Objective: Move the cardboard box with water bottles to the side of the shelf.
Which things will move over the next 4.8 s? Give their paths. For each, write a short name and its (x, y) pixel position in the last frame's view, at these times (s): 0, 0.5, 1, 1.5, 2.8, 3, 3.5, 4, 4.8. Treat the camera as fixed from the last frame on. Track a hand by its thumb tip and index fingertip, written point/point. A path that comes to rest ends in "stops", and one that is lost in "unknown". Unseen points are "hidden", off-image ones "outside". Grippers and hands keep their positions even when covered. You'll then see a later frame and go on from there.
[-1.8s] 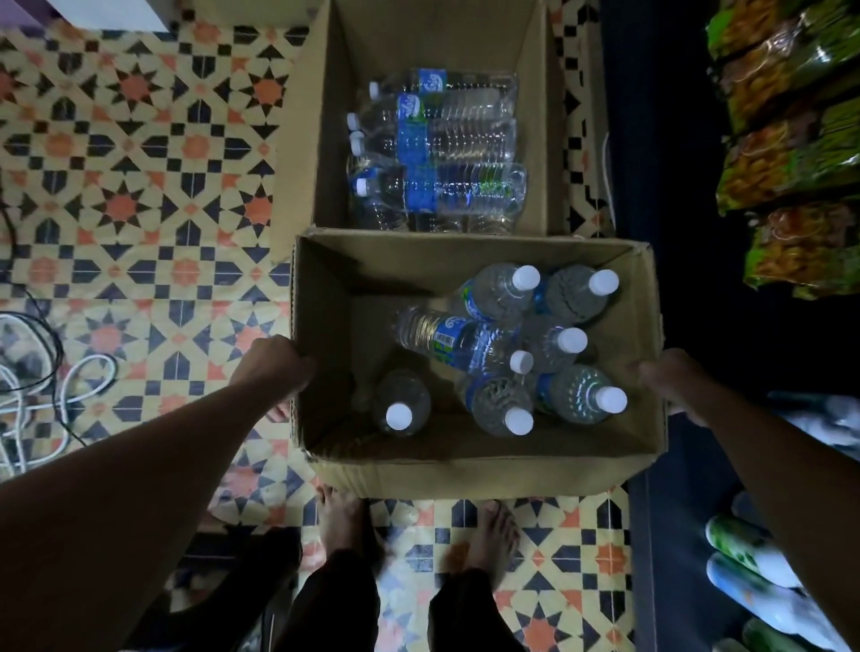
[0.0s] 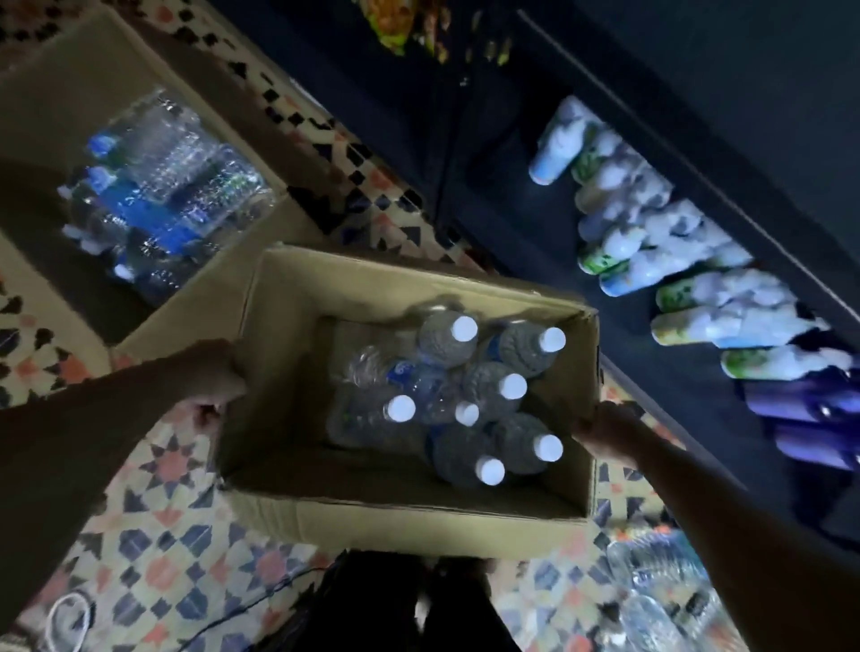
cardboard box of upright water bottles: (410, 397) (459, 418) (513, 441) (501, 439) (557, 396) stops
cardboard box of stacked water bottles: (134, 188) (134, 188) (134, 188) (134, 188) (134, 188) (134, 188) (134, 188) (235, 249) (277, 254)
clear water bottle with blue label: (441, 341) (538, 395) (656, 460) (630, 444) hidden hidden hidden hidden hidden
clear water bottle with blue label: (517, 348) (622, 429) (766, 540) (740, 531) (797, 563) hidden hidden hidden hidden
clear water bottle with blue label: (414, 383) (495, 418) (589, 458) (575, 457) (562, 452) (562, 452) hidden hidden hidden
clear water bottle with blue label: (489, 387) (583, 455) (705, 543) (683, 541) (742, 584) (742, 584) hidden hidden hidden

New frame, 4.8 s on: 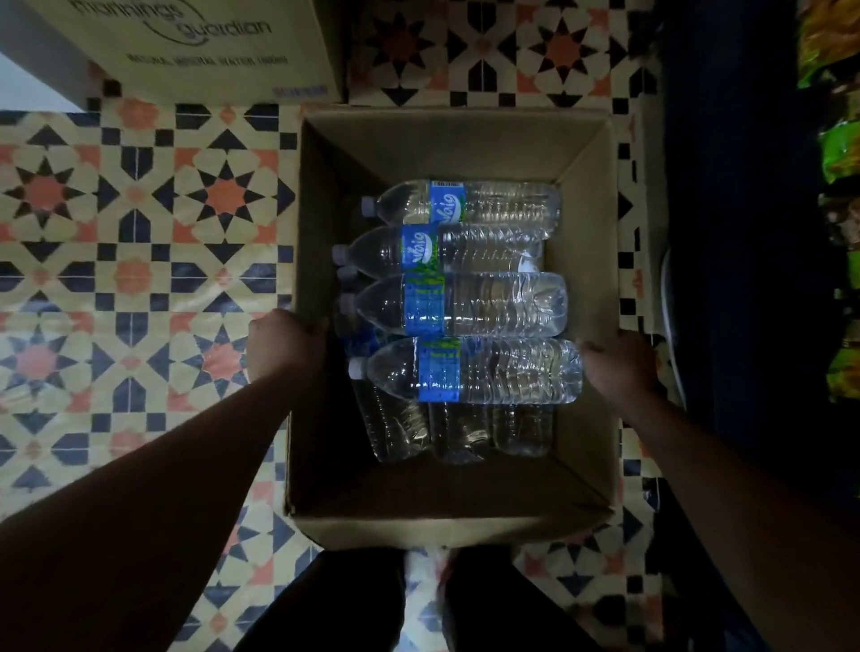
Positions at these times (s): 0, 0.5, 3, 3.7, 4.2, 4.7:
cardboard box of stacked water bottles: (454, 323) (449, 323) (332, 485) (324, 497) (295, 541) (335, 540)
left hand: (319, 323)/(299, 339) (299, 330)/(289, 320) unknown
right hand: (586, 342)/(593, 350) (585, 344)/(599, 351) (429, 601)/(450, 605) (424, 607)/(441, 617) outside outside

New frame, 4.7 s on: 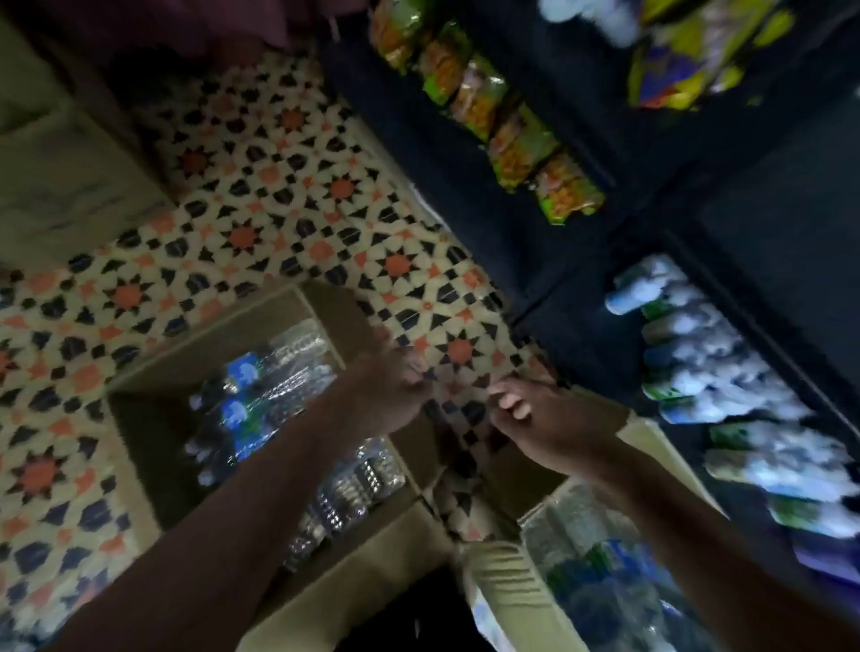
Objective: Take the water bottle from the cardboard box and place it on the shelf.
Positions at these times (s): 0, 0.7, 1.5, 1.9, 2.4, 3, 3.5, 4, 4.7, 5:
clear water bottle with blue label: hidden (802, 627) (709, 592) (693, 584) (682, 581) (679, 572) (680, 568) (672, 549) (651, 535) (648, 531)
clear water bottle with blue label: hidden outside outside outside outside (741, 638) (742, 643) (719, 618) (682, 577) (681, 573)
left hand: (435, 382)/(427, 371) (779, 616)/(776, 600) (725, 622)/(728, 563) (713, 613)/(714, 557) (689, 612)/(690, 529) (678, 597)/(683, 540) (696, 593)/(682, 526) (697, 566)/(674, 506) (666, 559)/(650, 501) (653, 563)/(642, 493)
right hand: (491, 406)/(483, 388) outside outside outside outside (716, 625)/(772, 638) (727, 643)/(782, 612) (716, 603)/(763, 609) (664, 557)/(712, 584) (649, 570)/(699, 576)

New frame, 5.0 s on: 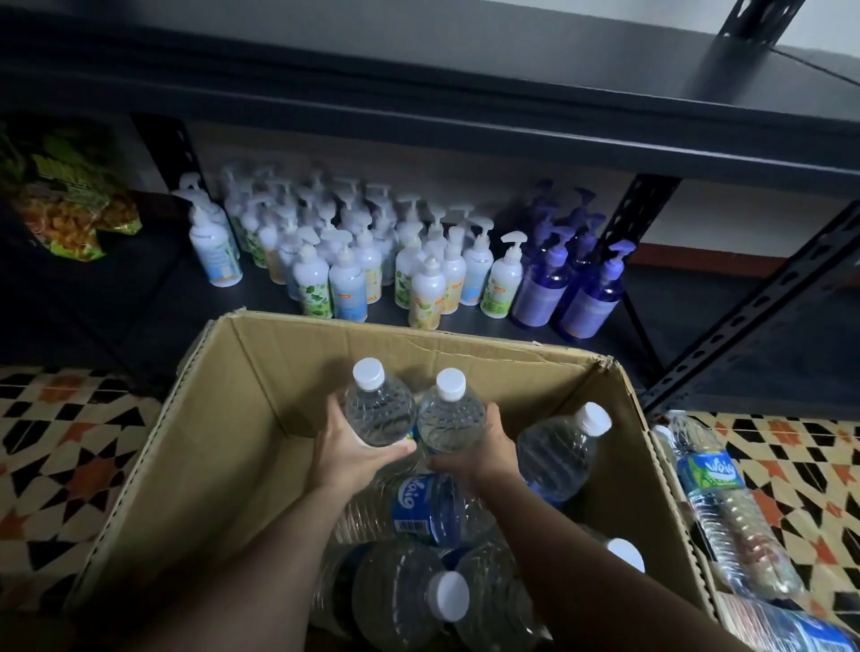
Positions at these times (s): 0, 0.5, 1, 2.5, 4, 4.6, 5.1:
clear water bottle with blue label: (380, 423) (376, 435) (380, 403) outside outside outside outside
clear water bottle with blue label: (449, 428) (441, 434) (460, 412) outside outside outside outside
left hand: (415, 447)/(355, 398) (412, 463)/(368, 425) (423, 425)/(368, 379) outside outside outside outside
right hand: (422, 460)/(468, 413) (418, 467)/(453, 406) (434, 441)/(473, 392) outside outside outside outside

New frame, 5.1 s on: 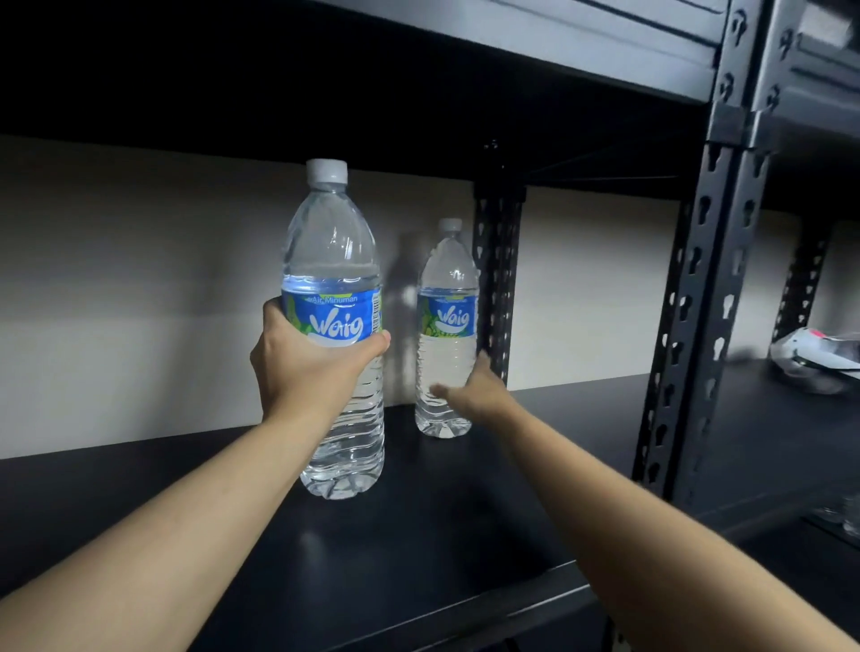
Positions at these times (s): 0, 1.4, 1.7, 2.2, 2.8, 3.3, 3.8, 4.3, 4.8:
clear water bottle with blue label: (333, 333) (366, 335) (366, 333) (363, 333) (363, 333) (362, 332) (362, 332) (368, 340) (368, 340)
left hand: (386, 333)/(317, 310) (406, 412)/(341, 391) (400, 413)/(349, 399) (401, 418)/(345, 408) (399, 422)/(345, 407) (398, 421)/(345, 407) (399, 422)/(346, 406) (374, 486)/(335, 450) outside
right hand: (428, 389)/(463, 358) (444, 454)/(472, 428) (444, 454)/(472, 428) (443, 454)/(472, 428) (443, 454)/(472, 427) (444, 455)/(472, 427) (444, 454)/(473, 428) (466, 456)/(473, 466) outside

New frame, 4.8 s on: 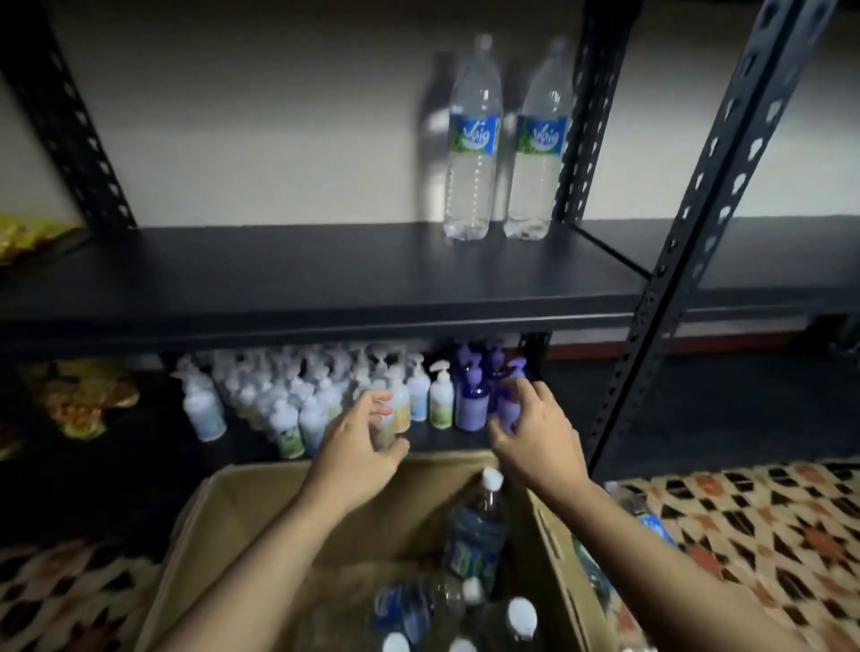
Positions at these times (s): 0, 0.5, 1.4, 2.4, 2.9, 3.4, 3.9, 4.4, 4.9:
clear water bottle with blue label: (403, 608) (403, 608) (405, 603) (333, 570) (341, 574) (315, 574) (319, 579) (319, 577) (336, 578)
clear water bottle with blue label: (474, 540) (469, 552) (452, 523) (436, 552) (427, 549) (402, 559) (402, 589) stops
left hand: (405, 441)/(395, 400) (373, 613)/(410, 557) (402, 626)/(404, 587) (366, 594)/(315, 558) (364, 596)/(326, 575) (346, 586)/(301, 572) (350, 588)/(303, 569) (352, 586)/(304, 568) (366, 593)/(319, 558)
right hand: (490, 415)/(499, 388) (458, 536)/(478, 532) (435, 518)/(493, 505) (416, 557)/(463, 523) (405, 575)/(452, 544) (388, 584)/(428, 538) (398, 620)/(419, 566) (412, 597)/(408, 549) (411, 606)/(403, 550)

